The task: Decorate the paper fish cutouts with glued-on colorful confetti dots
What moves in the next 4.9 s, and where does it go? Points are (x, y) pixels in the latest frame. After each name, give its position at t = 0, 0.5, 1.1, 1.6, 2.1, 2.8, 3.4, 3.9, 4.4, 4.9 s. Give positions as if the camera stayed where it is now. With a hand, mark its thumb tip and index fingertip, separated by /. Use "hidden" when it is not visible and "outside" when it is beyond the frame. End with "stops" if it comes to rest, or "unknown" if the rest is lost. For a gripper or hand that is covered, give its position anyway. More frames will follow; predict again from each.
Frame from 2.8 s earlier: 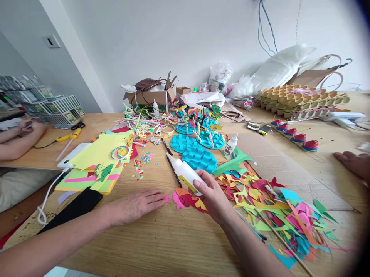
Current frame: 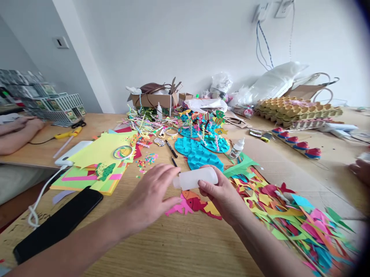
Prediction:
white plastic glue bottle: (195, 178) (192, 179) (177, 186) (175, 189) (171, 190) (173, 192) (173, 191) (173, 189) stops
pink paper fish cutout: (175, 209) (175, 209) (169, 209) stops
left hand: (179, 194)/(181, 172) (182, 194)/(181, 173) (152, 215)/(165, 209) (157, 222)/(168, 214) stops
right hand: (200, 181)/(201, 173) (194, 180)/(193, 175) (169, 196)/(174, 185) (167, 199)/(175, 189) (165, 204)/(167, 191) (164, 206)/(170, 195) (164, 203)/(170, 192) (163, 201)/(171, 190) (162, 203)/(170, 190) (161, 203)/(168, 189)

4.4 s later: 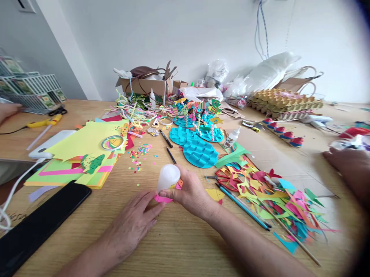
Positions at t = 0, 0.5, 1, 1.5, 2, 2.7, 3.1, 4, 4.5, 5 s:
white plastic glue bottle: (168, 178) (168, 179) (169, 177) (170, 176) (172, 179) (167, 184) (172, 178) (167, 182) (172, 181) (177, 178)
left hand: (152, 214)/(166, 204) (152, 214)/(166, 204) (153, 215)/(166, 204) (154, 216)/(166, 205) (153, 215)/(167, 204) (152, 217)/(164, 203) (153, 216)/(161, 199) (152, 218)/(159, 200) (152, 217)/(160, 201) (155, 221)/(168, 203)
right hand: (158, 193)/(166, 180) (158, 193)/(164, 179) (157, 192)/(164, 179) (158, 191)/(164, 178) (160, 194)/(168, 182) (157, 199)/(164, 185) (162, 192)/(169, 178) (156, 198)/(164, 184) (160, 195)/(169, 183) (166, 192)/(174, 180)

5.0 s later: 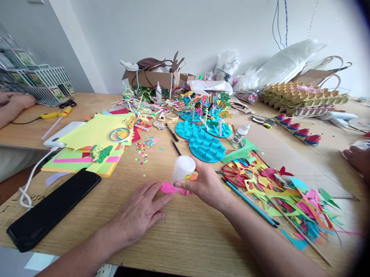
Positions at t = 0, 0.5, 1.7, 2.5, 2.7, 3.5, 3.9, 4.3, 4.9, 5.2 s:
white plastic glue bottle: (183, 169) (185, 169) (177, 168) (179, 169) (182, 169) (180, 168) (177, 169) (176, 171) stops
left hand: (161, 210)/(174, 194) (166, 211)/(175, 194) (165, 212)/(175, 195) (165, 211)/(175, 194) (165, 210)/(175, 194) (165, 211)/(175, 194) (165, 210)/(174, 194) (166, 211)/(174, 195) (158, 204)/(166, 190) (157, 207)/(172, 196)
right hand: (172, 182)/(180, 172) (175, 181)/(182, 172) (166, 183)/(173, 168) (170, 180)/(177, 170) (171, 180)/(178, 170) (170, 180)/(177, 170) (167, 180)/(174, 169) (166, 184)/(173, 174) stops

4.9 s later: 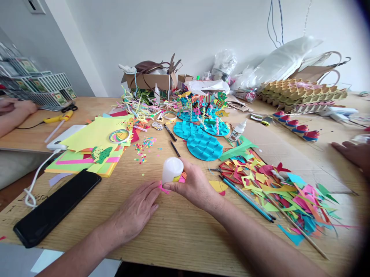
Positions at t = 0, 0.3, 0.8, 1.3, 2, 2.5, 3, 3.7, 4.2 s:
left hand: (156, 202)/(164, 188) (155, 205)/(169, 194) stops

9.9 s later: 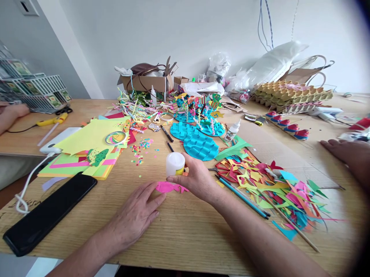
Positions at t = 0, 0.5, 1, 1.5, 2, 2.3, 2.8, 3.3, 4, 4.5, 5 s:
white plastic glue bottle: (175, 165) (173, 168) (172, 170) (170, 171) (167, 171) (164, 173) (165, 172) (171, 168) (172, 166) (176, 165) (177, 163)
right hand: (167, 177)/(175, 168) (164, 183)/(173, 171) (164, 184)/(172, 172) (162, 185)/(171, 173) (159, 184)/(166, 173) (157, 186)/(165, 175) (156, 187)/(165, 175) (163, 181)/(169, 170) (163, 178)/(170, 167) (167, 177)/(172, 165) (167, 175)/(172, 159)

